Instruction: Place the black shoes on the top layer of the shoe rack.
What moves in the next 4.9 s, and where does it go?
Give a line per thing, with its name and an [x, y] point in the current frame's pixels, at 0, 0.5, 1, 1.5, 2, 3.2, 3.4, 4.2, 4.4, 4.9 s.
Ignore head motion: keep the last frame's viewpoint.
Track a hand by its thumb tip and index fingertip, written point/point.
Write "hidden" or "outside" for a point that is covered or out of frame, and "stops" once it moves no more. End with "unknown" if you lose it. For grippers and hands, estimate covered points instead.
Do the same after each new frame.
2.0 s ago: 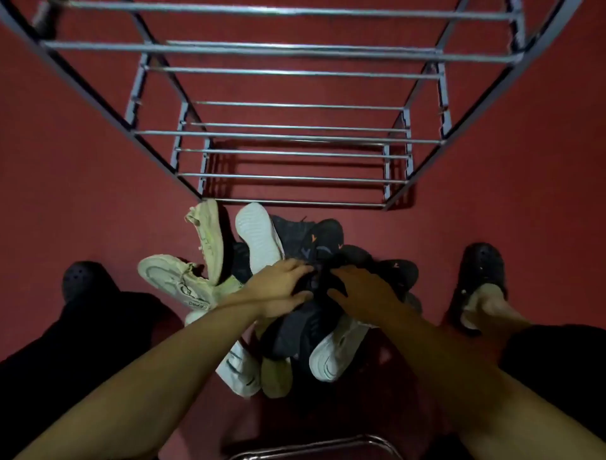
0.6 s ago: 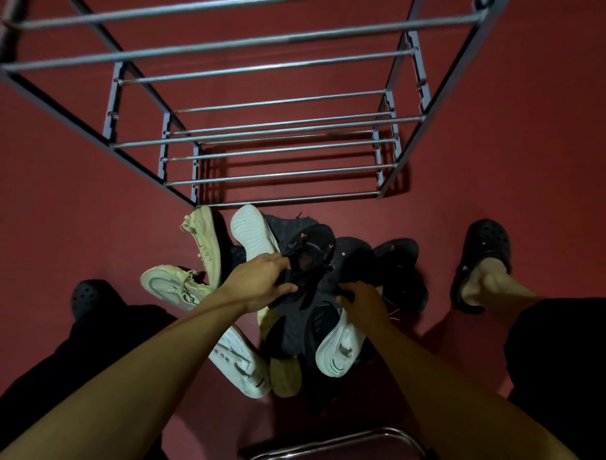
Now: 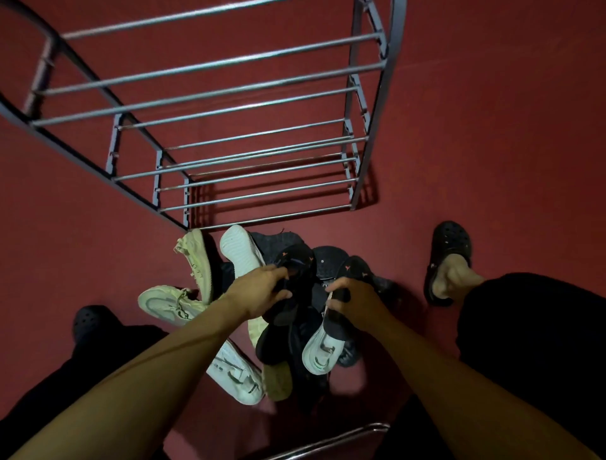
black shoe with orange marks: [289, 283] [256, 293] [171, 293] [169, 289] [162, 169] [107, 55] [96, 53] [91, 62] [92, 78] [92, 78]
black shoe with orange marks: [347, 296] [309, 298] [240, 295] [233, 282] [214, 174] [157, 50] [158, 47] [156, 56] [157, 65] [157, 65]
left hand: [292, 292]/[286, 281] [253, 268]/[258, 273] [82, 271]/[136, 280] [76, 273]/[128, 273] [36, 160]/[74, 144] [117, 96]/[76, 50] [103, 91]/[55, 52] [68, 100]/[22, 53] [137, 192]/[133, 183] [241, 274]/[227, 275]
right hand: [327, 303]/[326, 294] [281, 226]/[268, 251] [55, 171]/[175, 267] [111, 309]/[166, 281] [106, 195]/[143, 153] [140, 104]/[146, 57] [121, 97]/[133, 48] [126, 98]/[120, 38] [189, 191]/[197, 167] [258, 273]/[260, 257]

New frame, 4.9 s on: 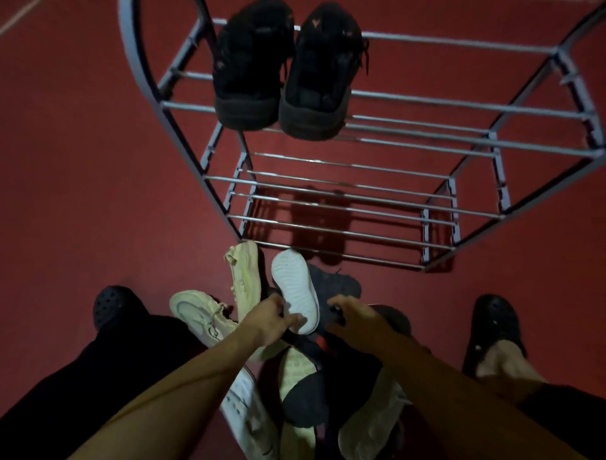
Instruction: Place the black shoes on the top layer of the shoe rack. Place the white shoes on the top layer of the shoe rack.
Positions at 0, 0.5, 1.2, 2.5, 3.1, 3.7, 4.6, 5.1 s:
white knit shoe: [295, 290] [293, 292] [310, 291] [296, 345] [291, 356] [302, 367] [350, 294] [423, 298]
white knit shoe: [248, 417] [248, 417] [248, 417] [248, 417] [240, 412] [231, 416] [294, 292] [346, 291]
left hand: [304, 319]/[284, 312] [317, 300]/[299, 314] [306, 317]/[320, 318] [237, 373]/[246, 367] [219, 378]/[202, 371] [226, 368]/[217, 375] [295, 333]/[298, 323] [340, 351]/[338, 340]
right hand: [326, 326]/[329, 305] [342, 308]/[342, 300] [321, 319]/[321, 330] [294, 385]/[296, 352] [263, 316]/[284, 297] [304, 307]/[310, 319] [348, 334]/[346, 329] [438, 360]/[426, 338]

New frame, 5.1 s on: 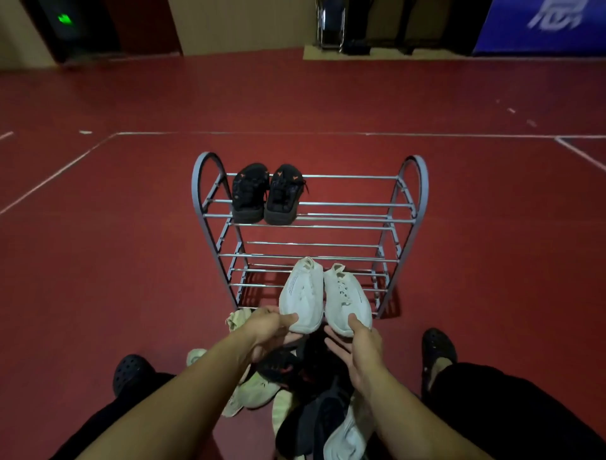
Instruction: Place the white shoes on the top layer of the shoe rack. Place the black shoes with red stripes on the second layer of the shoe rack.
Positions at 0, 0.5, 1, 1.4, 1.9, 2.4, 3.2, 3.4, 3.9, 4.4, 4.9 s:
white knit shoe: [347, 300] [380, 236] [378, 187] [373, 190] [372, 200] stops
white knit shoe: [302, 295] [327, 237] [339, 184] [335, 191] [335, 199] stops
white sneaker with green heel and dark sole: [346, 357] [346, 357] [346, 357] [346, 357] [346, 357] [346, 357] [328, 351] [330, 349] [322, 336] [317, 332] [353, 340]
left hand: [300, 320]/[299, 319] [321, 267]/[310, 261] [336, 204]/[325, 201] [331, 214]/[324, 212] [321, 235]/[317, 231] [289, 341]/[286, 338] [308, 386]/[299, 380] [307, 384]/[298, 383] [306, 334]/[316, 347] [307, 349]/[304, 333] [275, 376]/[279, 372]
right hand: [348, 318]/[345, 314] [383, 259]/[385, 256] [378, 207]/[381, 204] [375, 213]/[383, 214] [378, 231]/[382, 233] [333, 358]/[338, 351] [312, 354]/[322, 339] [316, 356]/[326, 343] [325, 354]/[315, 339] [317, 342]/[320, 357] [348, 354]/[349, 353]

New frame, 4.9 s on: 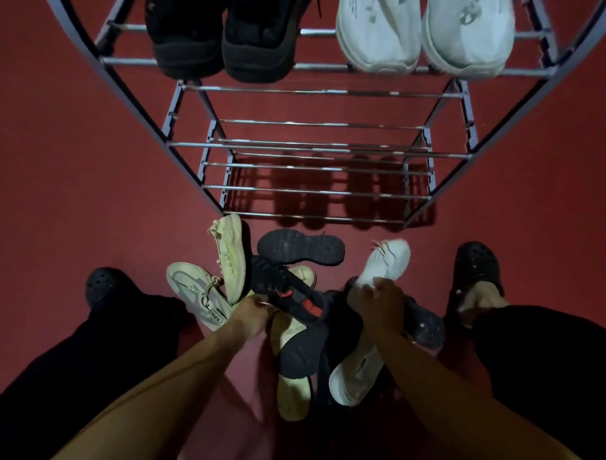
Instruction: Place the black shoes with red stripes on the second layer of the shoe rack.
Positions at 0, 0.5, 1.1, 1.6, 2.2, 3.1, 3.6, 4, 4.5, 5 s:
black shoe with red stripe: [287, 289] [266, 264] [254, 275] [243, 285] [260, 299] [272, 291] [264, 294] [261, 289] [255, 294] hidden
black shoe with red stripe: hidden hidden hidden [325, 350] [325, 350] [326, 360] [316, 289] [297, 271] [292, 269] [307, 332]
black sneaker with white pattern: [311, 346] [311, 346] [306, 346] [321, 289] [321, 281] [313, 293] stops
left hand: [271, 310]/[275, 308] [277, 309]/[276, 314] [270, 309]/[269, 317] [261, 303]/[265, 312] [265, 338]/[268, 333] [286, 361]/[286, 333] [274, 346]/[277, 341] [286, 340]/[287, 336] [274, 347]/[276, 344] [261, 301]/[262, 311]
right hand: [369, 287]/[369, 283] [301, 304]/[309, 314] [315, 332]/[317, 313] [326, 309]/[340, 291] [324, 320]/[326, 305] [328, 351]/[336, 337] [315, 251]/[319, 248] [312, 310]/[313, 293] [299, 301]/[305, 299] [295, 278]/[297, 279]

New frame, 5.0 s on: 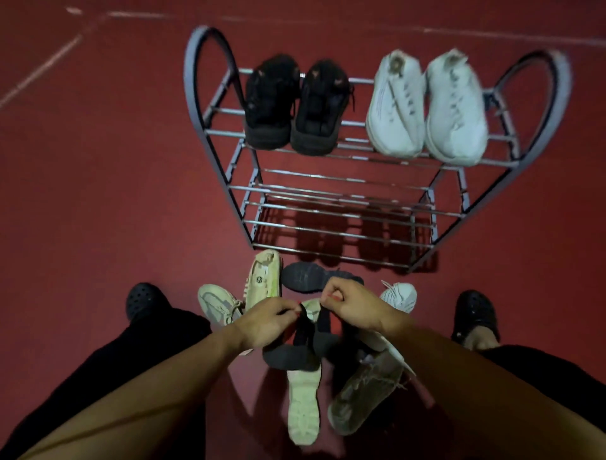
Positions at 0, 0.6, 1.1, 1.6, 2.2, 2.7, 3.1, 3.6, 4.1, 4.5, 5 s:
black shoe with red stripe: [290, 343] [303, 365] [294, 299] [285, 212] [282, 205] [278, 195] [277, 193] [270, 167] stops
black shoe with red stripe: [333, 337] [355, 403] [344, 315] [326, 205] [319, 205] [319, 195] [321, 194] [317, 168] [315, 180] [313, 173] [313, 173]
left hand: [295, 313]/[294, 323] [326, 325]/[330, 309] [313, 333]/[269, 273] [300, 248]/[262, 210] [256, 194]/[270, 200] [267, 197]/[262, 195] [278, 223]/[264, 206] [274, 191]/[259, 175] [276, 197]/[264, 183] [274, 239]/[259, 222] [265, 325]/[264, 320]
right hand: [323, 298]/[323, 299] [352, 271]/[321, 326] [327, 275]/[319, 262] [282, 215]/[310, 187] [281, 170]/[286, 156] [306, 204]/[332, 185] [308, 222]/[310, 223] [305, 190]/[309, 190] [304, 196]/[308, 204] [306, 252]/[316, 247] [297, 313]/[301, 307]

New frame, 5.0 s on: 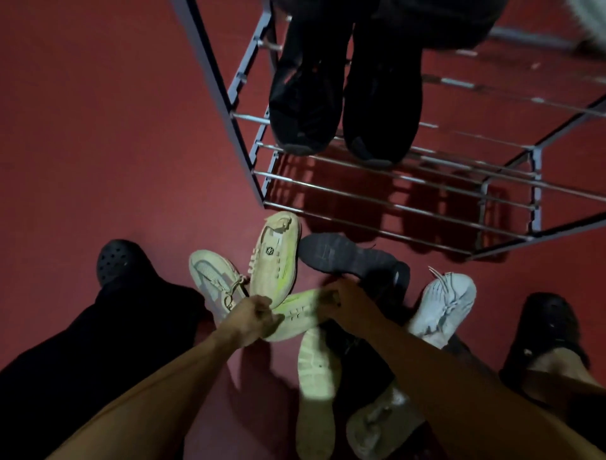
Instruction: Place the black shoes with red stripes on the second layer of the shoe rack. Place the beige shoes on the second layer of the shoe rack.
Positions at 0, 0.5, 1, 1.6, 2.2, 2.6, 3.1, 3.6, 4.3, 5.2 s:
beige shoe with lime stripe: [297, 314] [303, 315] [309, 319] [274, 293] [217, 286] [221, 282] [258, 282] [389, 316] [502, 160] [477, 117]
beige shoe with lime stripe: [275, 258] [275, 258] [275, 258] [275, 258] [272, 263] [264, 259] [303, 285] [502, 350] outside [556, 138]
left hand: [275, 319]/[273, 312] [272, 319]/[274, 305] [272, 321]/[265, 299] [242, 320]/[248, 323] [203, 317]/[205, 317] [225, 313]/[213, 313] [246, 330]/[240, 318] [377, 417]/[358, 376] [495, 207]/[472, 184] [457, 156]/[445, 154]
right hand: [319, 309]/[324, 299] [329, 296]/[336, 288] [332, 289]/[335, 291] [333, 299]/[337, 314] [265, 297]/[285, 302] [253, 306]/[267, 305] [310, 310]/[313, 326] [497, 412]/[485, 398] outside/[593, 221] [553, 179]/[540, 185]

